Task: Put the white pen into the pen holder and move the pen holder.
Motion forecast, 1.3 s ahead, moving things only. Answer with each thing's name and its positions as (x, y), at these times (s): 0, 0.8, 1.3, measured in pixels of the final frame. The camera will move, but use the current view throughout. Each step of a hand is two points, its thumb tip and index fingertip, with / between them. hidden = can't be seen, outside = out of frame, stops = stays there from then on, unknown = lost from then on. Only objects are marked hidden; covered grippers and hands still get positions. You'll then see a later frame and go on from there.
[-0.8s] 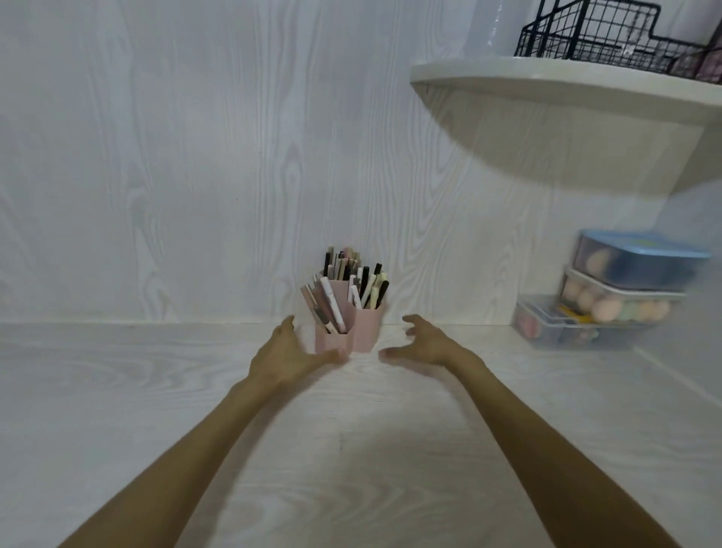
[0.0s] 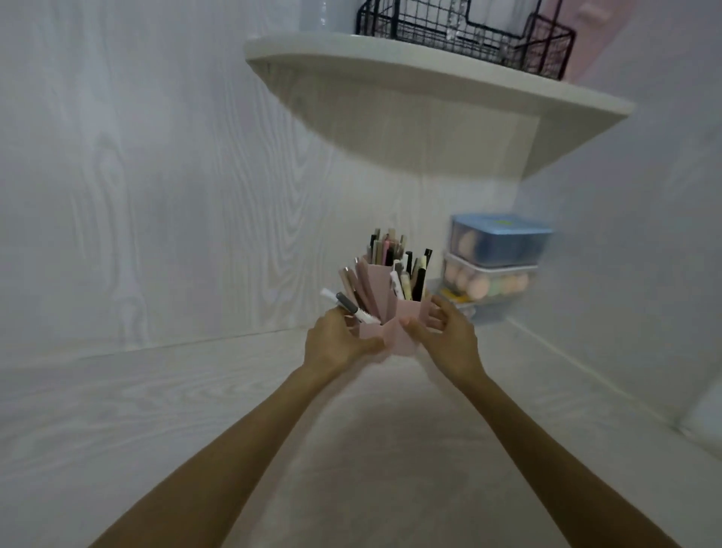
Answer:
pink pen holder with pens: (391, 311) (532, 322) (539, 321)
left hand: (391, 342)/(370, 322) (514, 339)/(497, 326) (529, 345)/(503, 331)
right hand: (401, 320)/(422, 297) (549, 332)/(562, 331) (547, 333)/(566, 332)

